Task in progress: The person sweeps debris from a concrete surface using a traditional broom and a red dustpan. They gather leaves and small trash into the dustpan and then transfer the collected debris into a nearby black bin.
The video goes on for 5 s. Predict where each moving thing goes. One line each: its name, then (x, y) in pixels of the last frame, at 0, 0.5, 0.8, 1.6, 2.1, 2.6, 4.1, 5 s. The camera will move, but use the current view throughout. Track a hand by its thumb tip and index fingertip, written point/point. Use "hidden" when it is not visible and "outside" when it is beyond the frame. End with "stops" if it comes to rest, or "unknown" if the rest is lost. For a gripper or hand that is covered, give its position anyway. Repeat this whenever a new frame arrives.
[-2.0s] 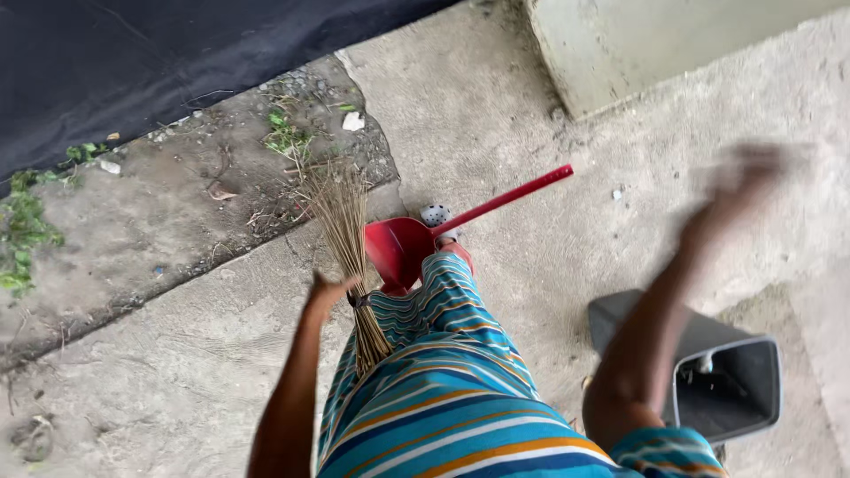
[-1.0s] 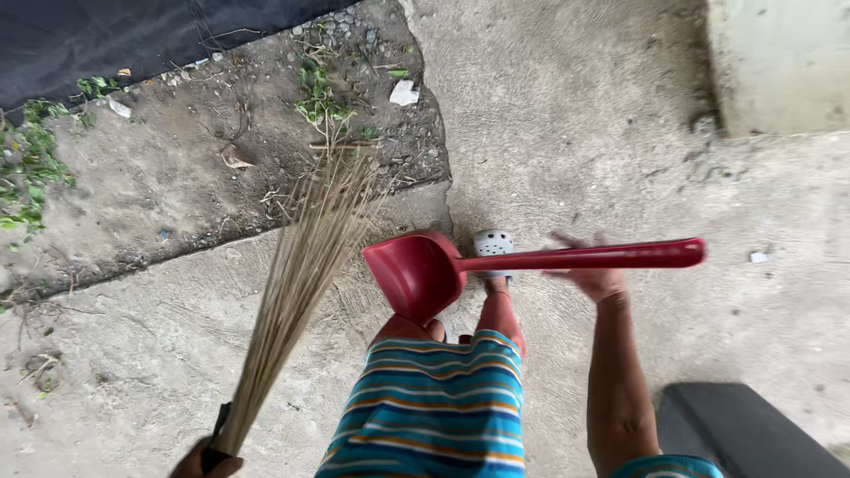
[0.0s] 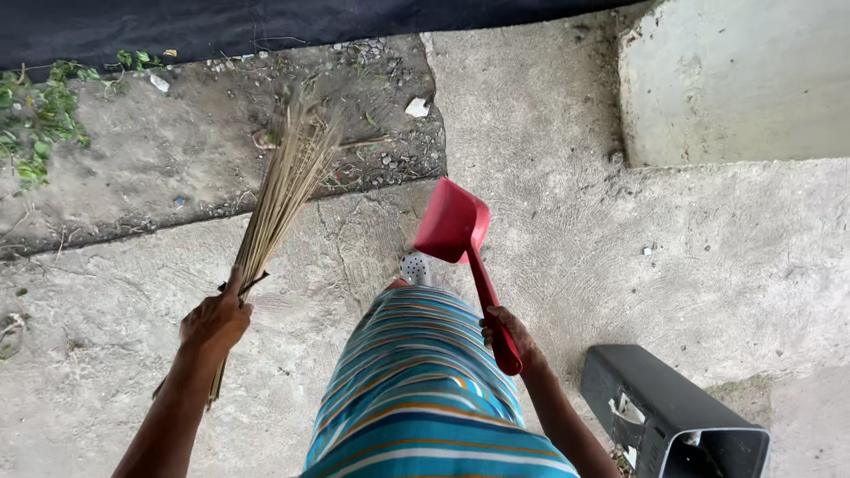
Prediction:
straw stick broom: (268, 226) (260, 234) (228, 247) (98, 182) (114, 150) (151, 117) (0, 160) (299, 246)
red long-handled dustpan: (467, 243) (461, 256) (428, 296) (324, 307) (271, 244) (275, 226) (321, 210) (393, 170)
clump of weeds and dry twigs: (320, 122) (273, 153) (229, 179) (217, 158) (210, 147) (191, 146) (192, 148) (311, 147)
curled dry brown leaf: (263, 139) (263, 139) hidden hidden (305, 111) (317, 150) stops
left hand: (248, 299)/(233, 260) (226, 270)/(225, 238) (169, 316)/(179, 270) outside/(14, 188) (45, 194)/(74, 152) (81, 161)/(109, 120) outside (292, 297)/(300, 293)
right hand: (490, 307)/(483, 316) (474, 318)/(465, 325) (426, 381)/(414, 377) (263, 371)/(260, 365) (226, 277)/(225, 273) (249, 241)/(244, 236) (291, 240)/(298, 243) (384, 165)/(381, 174)

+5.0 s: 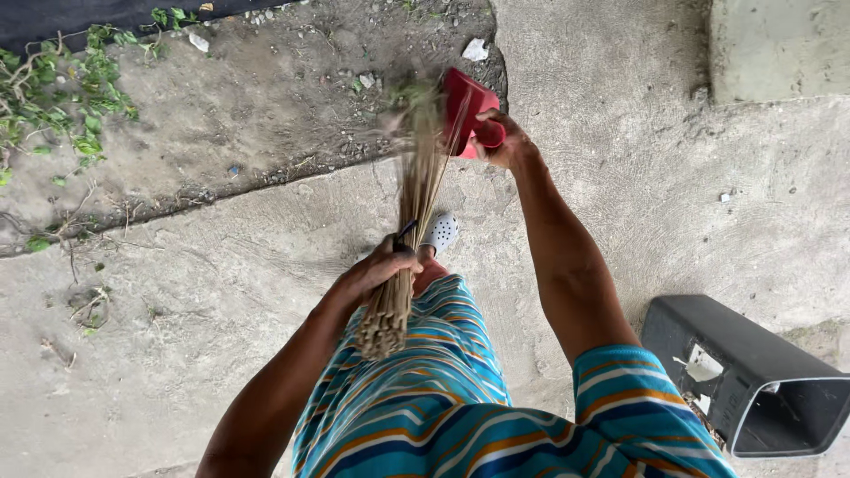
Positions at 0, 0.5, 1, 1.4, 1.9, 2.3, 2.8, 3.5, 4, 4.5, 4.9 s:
straw stick broom: (414, 212) (319, 201) (355, 153) (346, 230) (423, 76) (359, 160) (439, 71) (399, 44) (335, 91) (310, 81) (383, 221)
red long-handled dustpan: (475, 119) (483, 129) (466, 130) (481, 134) (484, 136) (500, 137) (496, 144) (466, 181) (456, 203) (450, 185) (460, 201)
clump of weeds and dry twigs: (416, 102) (434, 98) (340, 37) (447, 109) (456, 109) (470, 105) (470, 113) (452, 126) (441, 148) (428, 135) (447, 162)
curled dry brown leaf: (385, 104) (385, 104) (385, 104) hidden hidden hidden hidden (454, 142) (437, 164) hidden hidden
left hand: (417, 267)/(417, 262) (307, 276)/(292, 245) (358, 218)/(348, 175) (299, 319)/(305, 258) (402, 132)/(394, 88) (297, 225)/(311, 181) (371, 110)/(391, 82) (313, 51)/(347, 33) (275, 81)/(280, 79) (283, 142)/(282, 114) (321, 265)/(340, 219)
right hand: (479, 116)/(472, 126) (523, 100)/(509, 119) (505, 108)/(482, 128) (518, 104)/(491, 123) (529, 121)/(503, 131) (544, 126)/(509, 128) (504, 148)/(492, 150) (446, 240)/(442, 240) (442, 247)/(436, 247) (455, 197)/(450, 199) (465, 201)/(457, 203)

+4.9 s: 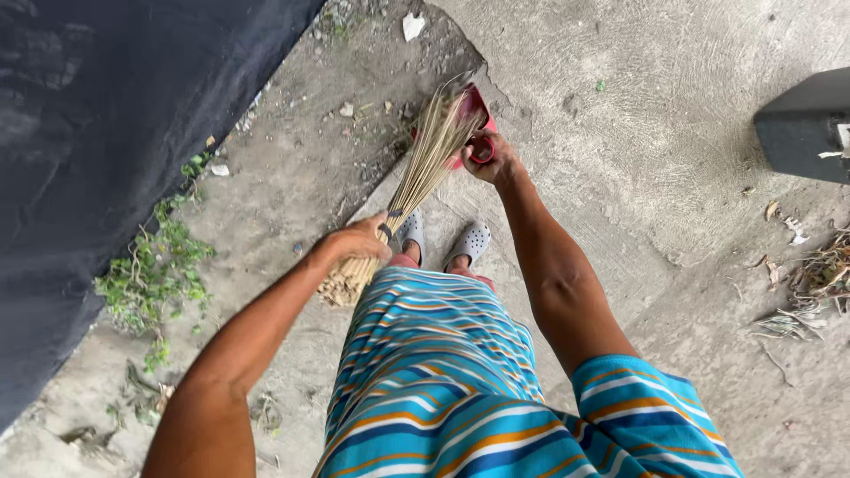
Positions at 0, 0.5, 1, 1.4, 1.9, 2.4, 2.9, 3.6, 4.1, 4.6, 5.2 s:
straw stick broom: (412, 190) (452, 236) (696, 206) outside outside outside outside (792, 254) (481, 270) (308, 296) (277, 248)
red long-handled dustpan: (470, 133) (539, 154) (818, 172) outside outside outside outside outside (763, 184) (547, 184) (440, 170)
clump of weeds and dry twigs: (445, 117) (504, 103) (788, 69) outside outside outside outside outside hidden hidden hidden
left hand: (382, 254)/(379, 213) (405, 321)/(406, 260) (577, 270)/(620, 213) (822, 236)/outside (840, 192)/outside outside (849, 286)/outside (665, 315)/(708, 272) (482, 328)/(476, 307) (317, 340)/(325, 329) (269, 295)/(285, 287)
right hand: (474, 130)/(469, 137) (555, 219)/(541, 218) (766, 274)/(751, 259) outside outside outside outside outside (691, 324)/(712, 294) (566, 282)/(565, 266) (487, 212)/(479, 216)

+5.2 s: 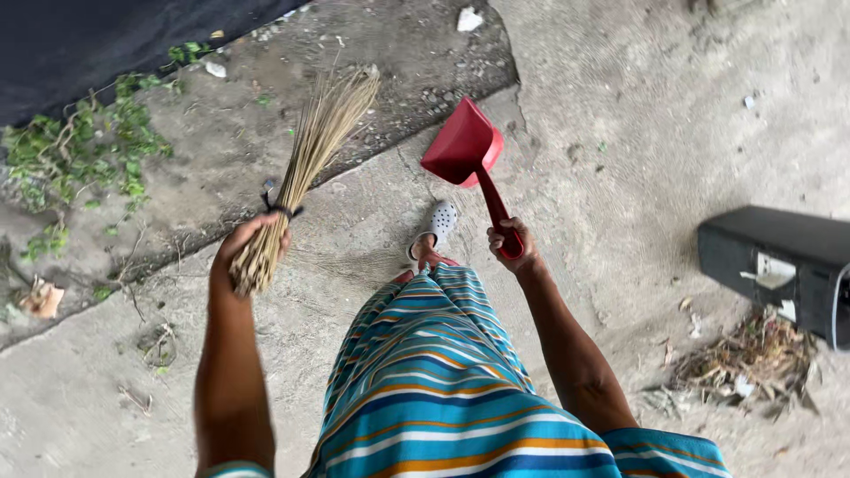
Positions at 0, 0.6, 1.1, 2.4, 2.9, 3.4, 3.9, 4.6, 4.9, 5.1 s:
straw stick broom: (300, 173) (201, 163) (46, 126) outside outside outside outside outside outside outside
red long-handled dustpan: (477, 165) (340, 152) (244, 148) (80, 217) (86, 194) (110, 217) (112, 221) (133, 242) (145, 249) (161, 249)
large tangle of green leafy vines: (82, 153) (82, 153) (82, 153) outside outside outside (109, 169) (113, 211) (117, 220) (125, 221)
left hand: (275, 215)/(290, 215) (198, 204)/(209, 211) (36, 176)/(66, 175) outside outside outside outside outside outside outside
right hand: (504, 219)/(494, 220) (381, 184)/(373, 190) (277, 174)/(272, 180) (117, 219)/(113, 225) (121, 204)/(114, 212) (122, 205)/(117, 209) (147, 224)/(131, 224) (136, 256)/(138, 260) (172, 308)/(171, 308) (196, 326)/(194, 316)

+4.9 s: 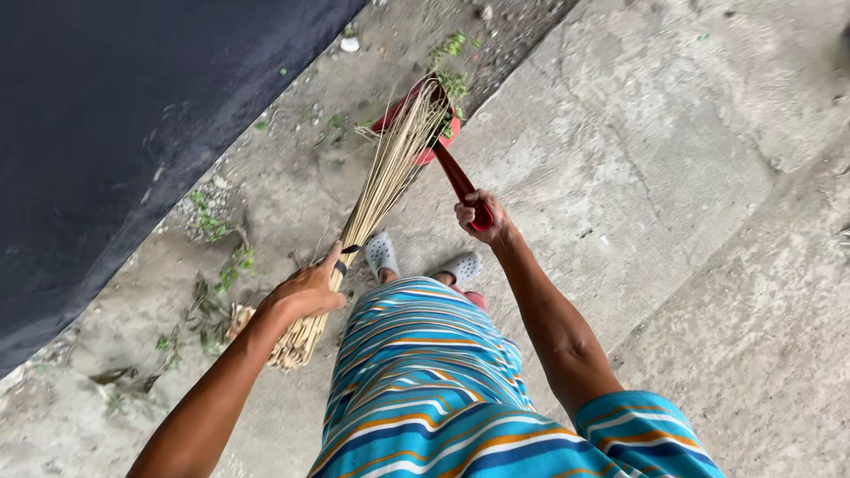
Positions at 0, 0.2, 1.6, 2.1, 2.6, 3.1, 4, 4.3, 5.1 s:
straw stick broom: (365, 212) (406, 198) outside outside outside outside outside outside outside
red long-handled dustpan: (436, 143) (478, 111) outside outside outside outside outside outside outside
large tangle of green leafy vines: (442, 88) (478, 48) outside outside outside outside outside stops
left hand: (340, 301)/(332, 237) (376, 295)/(366, 224) outside outside outside outside outside outside outside
right hand: (471, 196)/(466, 200) (520, 186)/(507, 185) outside outside outside outside outside outside outside

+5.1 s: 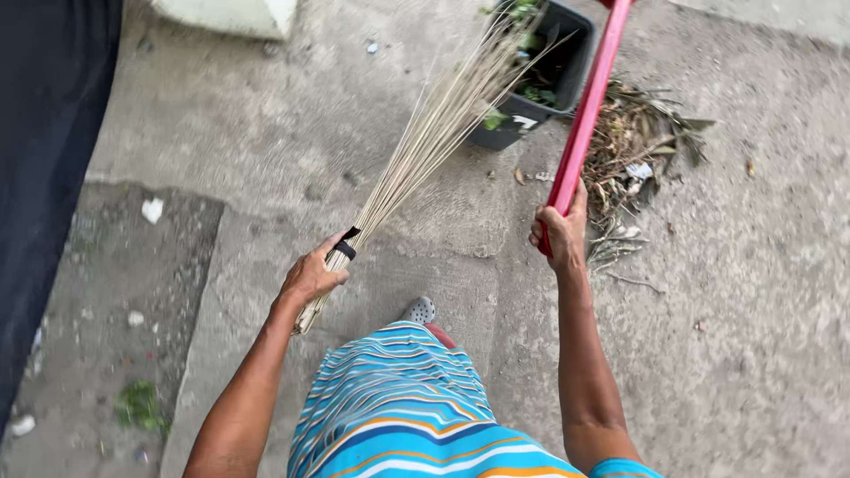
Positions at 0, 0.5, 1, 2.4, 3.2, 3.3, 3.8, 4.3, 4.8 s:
straw stick broom: (388, 190) (243, 341) outside outside outside outside outside outside outside
red long-handled dustpan: (608, 46) (327, 152) (196, 352) outside outside outside outside outside outside
small green leafy sprig: (139, 405) (139, 405) (139, 405) (139, 405) (139, 405) outside outside outside outside
left hand: (343, 276)/(344, 229) (269, 421)/(245, 396) outside outside outside outside outside outside outside
right hand: (544, 213)/(575, 174) (385, 305)/(391, 263) (274, 411)/(277, 400) outside outside outside outside outside outside

